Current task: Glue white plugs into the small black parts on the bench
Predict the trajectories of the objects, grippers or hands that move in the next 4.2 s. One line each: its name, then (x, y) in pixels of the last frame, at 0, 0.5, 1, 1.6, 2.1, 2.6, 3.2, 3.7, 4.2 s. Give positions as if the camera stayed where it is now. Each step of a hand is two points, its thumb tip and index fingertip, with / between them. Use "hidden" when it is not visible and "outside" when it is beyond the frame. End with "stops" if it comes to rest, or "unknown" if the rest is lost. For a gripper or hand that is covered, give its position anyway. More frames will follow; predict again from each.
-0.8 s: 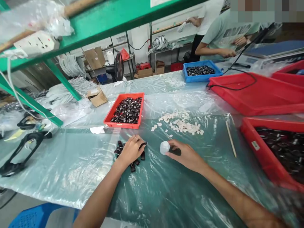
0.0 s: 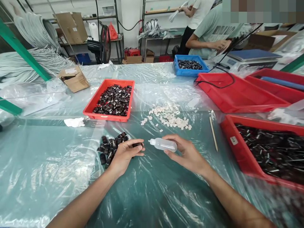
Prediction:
translucent glue bottle: (164, 144) (164, 148) (165, 154) (168, 156) (170, 153) (174, 138) (168, 151) (169, 156) (165, 160)
small black plastic part: (138, 146) (140, 148) (141, 150) (144, 154) (144, 152) (147, 148) (140, 151) (143, 152) (143, 152)
left hand: (144, 146)/(143, 141) (144, 149)/(143, 147) (144, 151)/(143, 151) (147, 154)/(147, 154) (147, 154)/(146, 153) (151, 150)/(149, 148) (145, 151)/(144, 151) (144, 151)/(147, 153) (145, 151)/(147, 153)
right hand: (165, 150)/(162, 142) (164, 153)/(162, 143) (165, 158)/(162, 147) (169, 161)/(163, 151) (170, 159)/(166, 147) (173, 141)/(171, 135) (167, 156)/(164, 146) (172, 160)/(164, 153) (170, 167)/(159, 159)

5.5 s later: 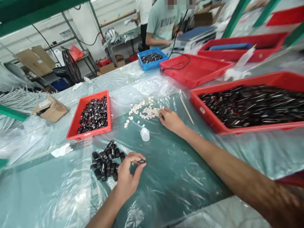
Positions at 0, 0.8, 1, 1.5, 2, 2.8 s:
small black plastic part: (141, 161) (134, 162) (134, 163) (137, 167) stops
left hand: (141, 162)/(140, 163) (138, 163)/(138, 160) (138, 163)/(140, 160) (137, 168)/(140, 163) (138, 165)/(140, 164) (139, 165)/(142, 163)
right hand: (160, 116)/(157, 117) (141, 159)/(139, 161) (143, 162)/(139, 164) (141, 167)/(144, 165) (140, 166)/(144, 163) (142, 160)/(144, 163)

